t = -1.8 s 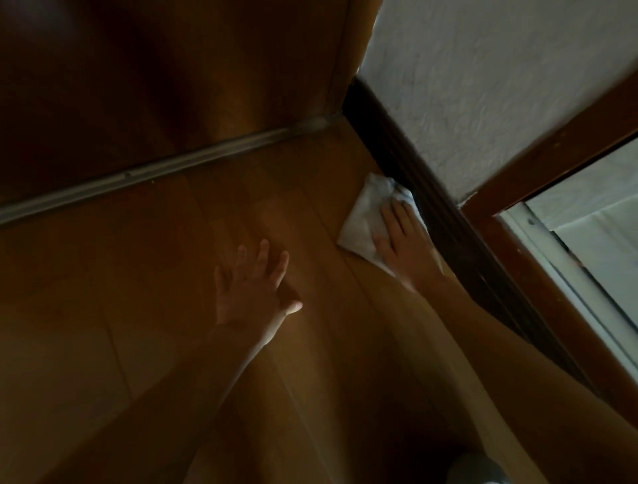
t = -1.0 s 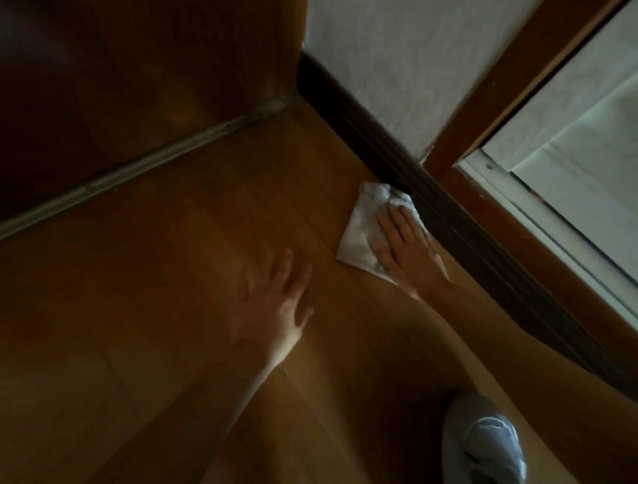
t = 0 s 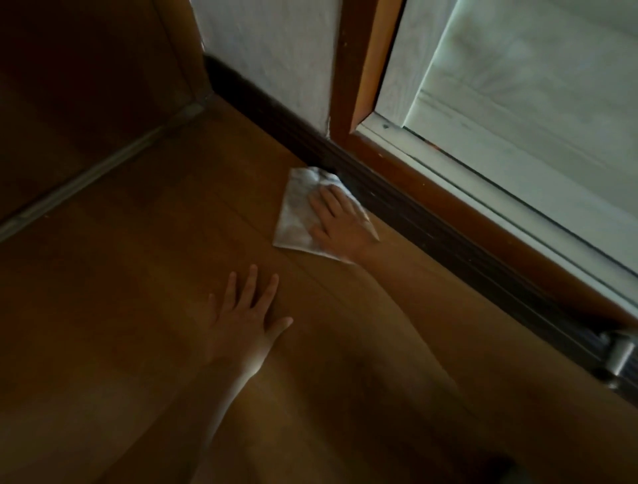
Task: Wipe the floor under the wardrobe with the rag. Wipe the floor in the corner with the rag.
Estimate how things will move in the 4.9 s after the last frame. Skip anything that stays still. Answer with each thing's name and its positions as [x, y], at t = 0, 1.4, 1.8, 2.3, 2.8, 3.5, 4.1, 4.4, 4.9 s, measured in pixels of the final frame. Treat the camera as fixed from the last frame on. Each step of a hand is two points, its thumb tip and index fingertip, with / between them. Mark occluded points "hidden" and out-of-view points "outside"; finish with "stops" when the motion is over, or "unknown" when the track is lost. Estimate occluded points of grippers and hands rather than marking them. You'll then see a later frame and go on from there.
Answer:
grey cleaning rag: [319, 214] [338, 234] [335, 269] [381, 346] hidden hidden hidden hidden hidden
left hand: [291, 314]/[273, 270] [290, 317]/[273, 273] [280, 335]/[264, 292] outside/[131, 444] unknown
right hand: [311, 222]/[317, 194] [323, 251]/[334, 211] [331, 285]/[327, 258] [412, 391]/[384, 323] unknown

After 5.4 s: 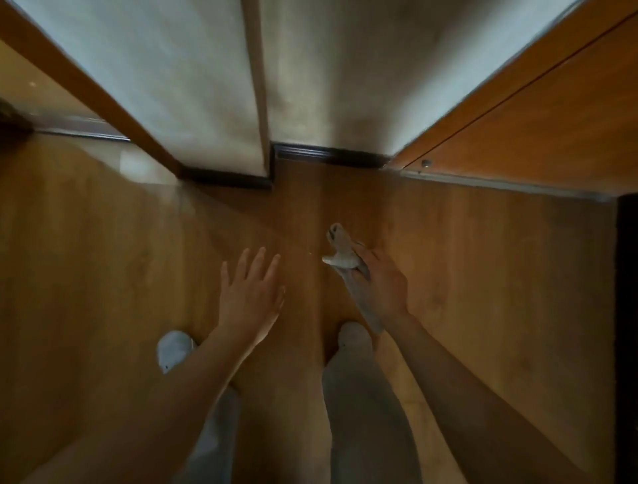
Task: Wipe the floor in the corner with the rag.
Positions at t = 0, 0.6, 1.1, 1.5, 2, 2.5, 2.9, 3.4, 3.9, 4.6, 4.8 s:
grey cleaning rag: [349, 264] [319, 225] [314, 201] [322, 189] [303, 184] [296, 187] [323, 191] [350, 195] [365, 193] [353, 190] [377, 193]
left hand: [284, 280]/[277, 247] [274, 251]/[273, 229] [271, 241]/[265, 216] [279, 248]/[264, 215] [280, 248]/[265, 214] [280, 247]/[265, 213] [280, 248]/[264, 214] [280, 248]/[265, 213] [312, 232]/[302, 208] [322, 243]/[315, 218] [322, 243]/[315, 219]
right hand: [349, 266]/[352, 244] [324, 226]/[324, 214] [308, 207]/[307, 192] [319, 196]/[318, 181] [299, 191]/[298, 175] [288, 189]/[283, 171] [313, 195]/[315, 183] [343, 196]/[345, 183] [359, 195]/[361, 181] [350, 193]/[350, 175] [369, 194]/[373, 180]

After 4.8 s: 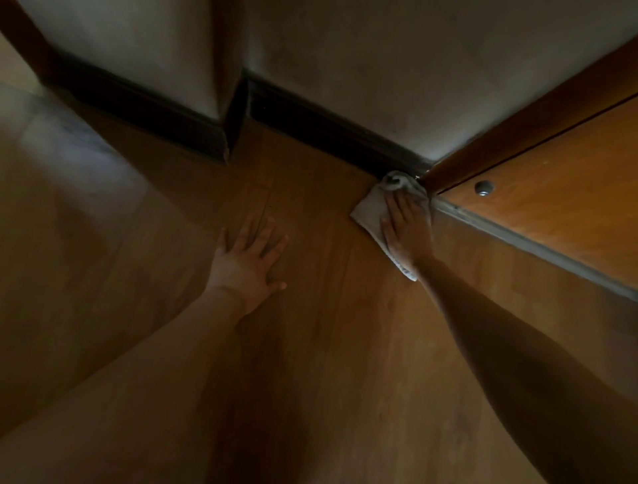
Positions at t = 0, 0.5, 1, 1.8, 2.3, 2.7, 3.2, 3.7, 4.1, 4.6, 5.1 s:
grey cleaning rag: [395, 219] [376, 210] [363, 205] [404, 223] [362, 202] [283, 166] [304, 173] [316, 181] [340, 191] [290, 169] [264, 168]
left hand: [289, 276]/[287, 230] [289, 277]/[287, 229] [288, 278]/[288, 228] [288, 277]/[287, 229] [288, 277]/[287, 228] [287, 277]/[287, 229] [288, 277]/[286, 229] [245, 264]/[233, 221] [227, 280]/[215, 227] stops
right hand: [385, 216]/[391, 199] [367, 202]/[372, 183] [354, 198]/[360, 176] [395, 213]/[405, 200] [353, 204]/[356, 181] [274, 171]/[275, 151] [295, 174]/[297, 157] [304, 181]/[308, 161] [331, 190]/[333, 169] [281, 168]/[283, 148] [238, 169]/[251, 142]

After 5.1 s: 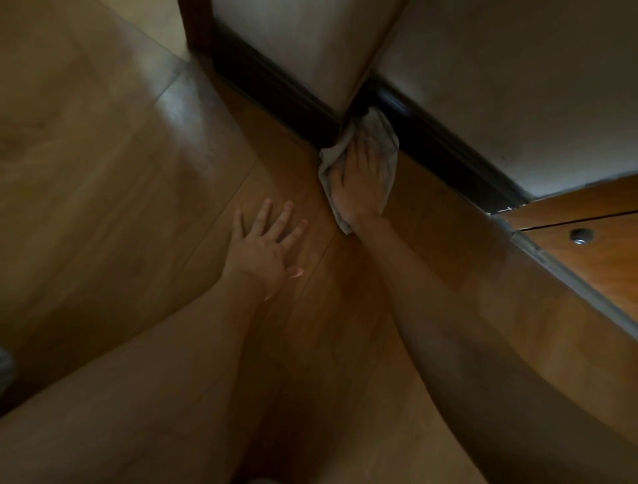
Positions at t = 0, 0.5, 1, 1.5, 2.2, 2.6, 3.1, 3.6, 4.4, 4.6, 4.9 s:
grey cleaning rag: [360, 167] [364, 165] [351, 178] [367, 163] [371, 163] [431, 212] [256, 149] [247, 139] [249, 144] [263, 152] [226, 127]
left hand: [307, 262]/[307, 213] [305, 263]/[308, 214] [306, 263]/[307, 215] [306, 262]/[307, 214] [306, 262]/[307, 214] [307, 263]/[307, 214] [254, 248]/[241, 208] [226, 260]/[212, 214] stops
right hand: [337, 163]/[352, 139] [344, 160]/[355, 132] [331, 180]/[342, 150] [347, 155]/[359, 132] [359, 158]/[366, 138] [418, 207]/[427, 190] [248, 158]/[245, 128] [236, 145]/[235, 117] [239, 153]/[237, 121] [249, 157]/[250, 128] [218, 139]/[217, 107]

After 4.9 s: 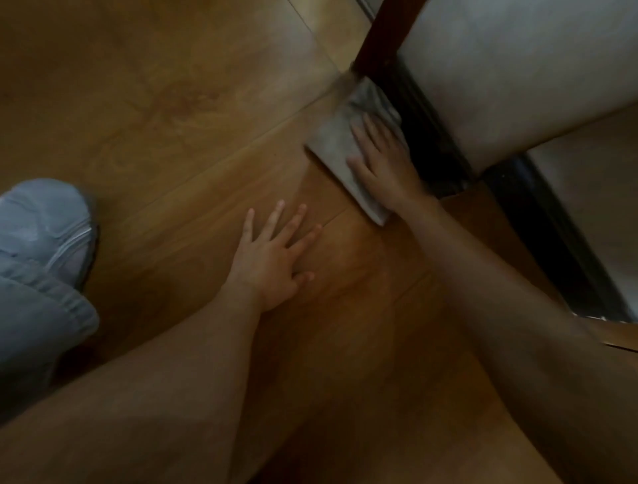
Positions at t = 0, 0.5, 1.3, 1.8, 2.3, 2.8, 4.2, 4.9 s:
grey cleaning rag: [359, 147] [335, 120] [338, 129] [373, 170] [400, 210] [357, 205] outside hidden
left hand: [316, 269]/[322, 218] [317, 268]/[323, 219] [317, 270]/[323, 219] [317, 269]/[322, 220] [318, 269]/[323, 219] [283, 200]/[286, 165] outside unknown
right hand: [350, 155]/[357, 126] [329, 123]/[336, 95] [329, 138]/[338, 109] [360, 178]/[370, 153] [385, 214]/[400, 184] [342, 210]/[359, 181] outside unknown

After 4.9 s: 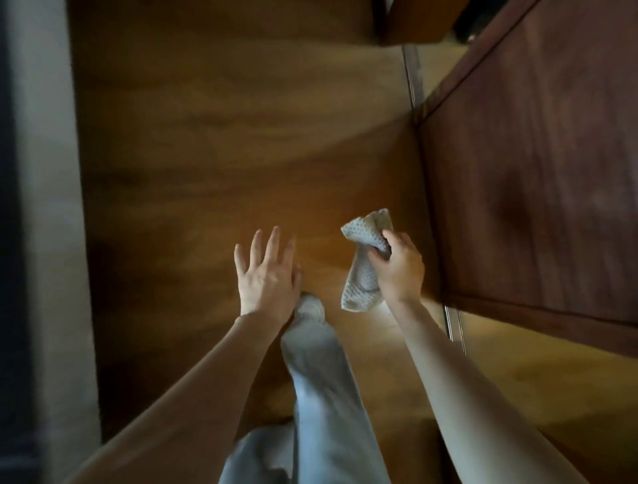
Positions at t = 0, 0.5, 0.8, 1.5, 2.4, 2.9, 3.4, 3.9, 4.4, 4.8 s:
grey cleaning rag: [366, 258] [350, 129] [332, 64] outside outside [338, 13] outside [352, 23] [358, 30] outside
left hand: [293, 269]/[289, 240] [262, 116]/[257, 91] [242, 41]/[237, 16] outside outside outside outside [299, 21]/[303, 3] stops
right hand: [369, 247]/[380, 232] [352, 116]/[361, 100] [336, 53]/[344, 40] outside outside [338, 7]/[344, 3] outside [339, 27]/[352, 20] [346, 32]/[359, 26] outside

